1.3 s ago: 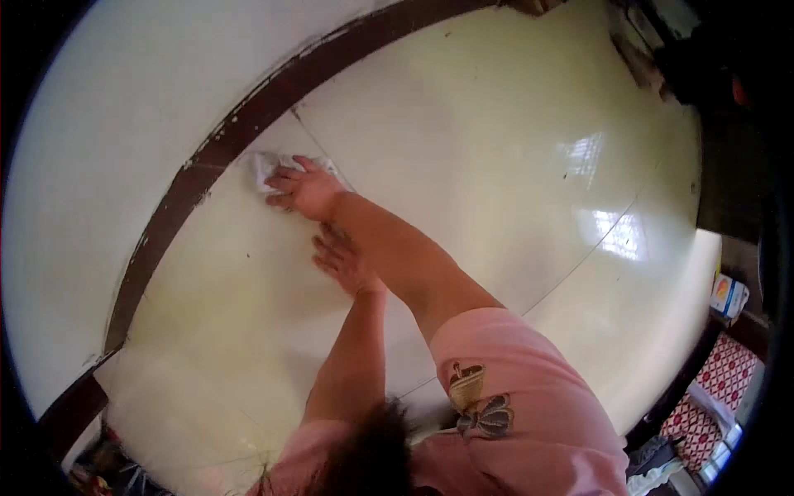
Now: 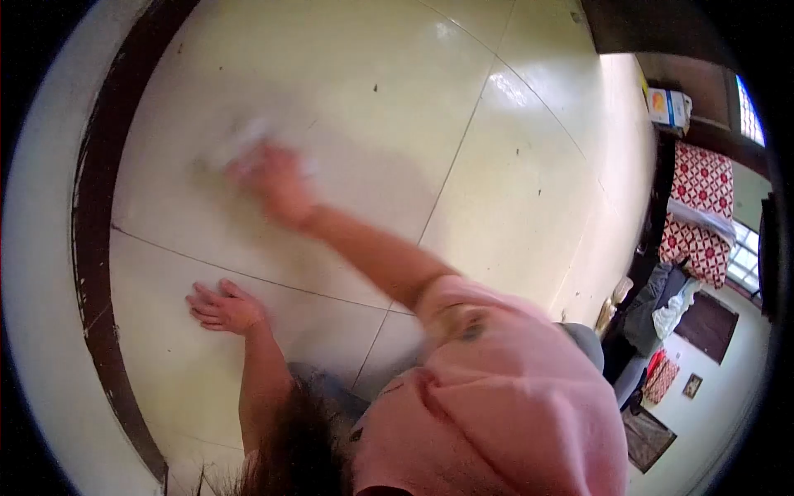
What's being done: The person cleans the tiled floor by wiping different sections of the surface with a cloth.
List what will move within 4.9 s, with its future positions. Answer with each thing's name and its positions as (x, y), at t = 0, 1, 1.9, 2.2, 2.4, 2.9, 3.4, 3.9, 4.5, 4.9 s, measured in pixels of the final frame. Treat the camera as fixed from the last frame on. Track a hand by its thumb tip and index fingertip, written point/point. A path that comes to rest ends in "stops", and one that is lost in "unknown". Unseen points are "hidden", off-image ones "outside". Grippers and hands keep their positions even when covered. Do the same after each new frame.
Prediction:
white cleaning cloth: (254, 146) (462, 194) (400, 312) (399, 309) (474, 277) (579, 296) (519, 326) (539, 348) (568, 300) (568, 354)
left hand: (221, 280)/(193, 284) (222, 278)/(193, 286) (210, 285)/(180, 274) (390, 358)/(353, 339) (442, 381)/(415, 355) (439, 373)/(412, 353) (436, 377)/(423, 372) (442, 388)/(424, 379) stops
right hand: (268, 185)/(251, 172) (444, 239)/(444, 227) (388, 344)/(382, 324) (403, 333)/(395, 316) (463, 300)/(462, 281) (562, 306)/(567, 297) (513, 340)/(512, 335) (538, 357)/(536, 355) (561, 307)/(564, 298) (561, 356)/(570, 351)

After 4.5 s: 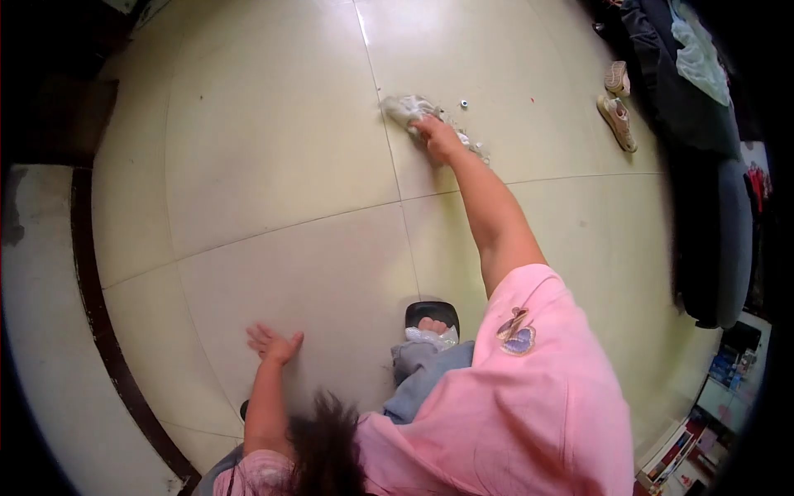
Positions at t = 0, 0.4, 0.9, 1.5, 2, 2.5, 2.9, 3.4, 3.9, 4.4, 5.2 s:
white cleaning cloth: (424, 120) (507, 195) (499, 217) (468, 141) (461, 116) (459, 115) (458, 116) (424, 34) outside outside outside
small pile of dust and debris: (469, 139) (469, 139) (469, 139) (454, 121) (446, 99) (444, 102) (445, 110) (414, 35) outside stops
left hand: (302, 336)/(255, 324) (301, 334)/(256, 322) (343, 185)/(300, 156) (358, 179)/(308, 150) (348, 172)/(319, 146) (301, 85)/(293, 57) (360, 8)/outside (359, 10)/outside (357, 12)/outside (339, 18)/outside (279, 85)/(243, 73)
right hand: (429, 138)/(412, 123) (488, 207)/(508, 188) (476, 230)/(514, 205) (435, 151)/(485, 131) (425, 117)/(477, 108) (425, 120)/(479, 111) (421, 126)/(476, 110) (393, 42)/(441, 27) outside (412, 5)/outside outside

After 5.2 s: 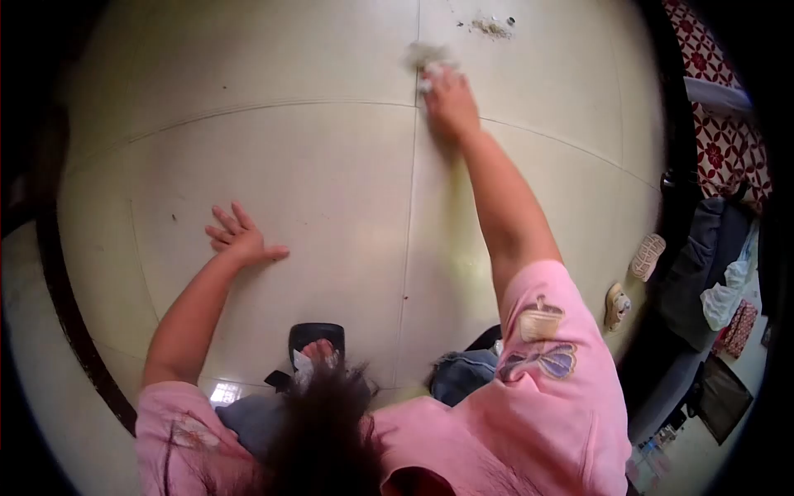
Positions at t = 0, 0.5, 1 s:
white cleaning cloth: (431, 67) (255, 309) (471, 87)
left hand: (286, 252)/(231, 203) (226, 220)/(196, 204) (239, 293)/(198, 305)
right hand: (427, 97)/(426, 79) (276, 322)/(264, 314) (471, 81)/(468, 64)

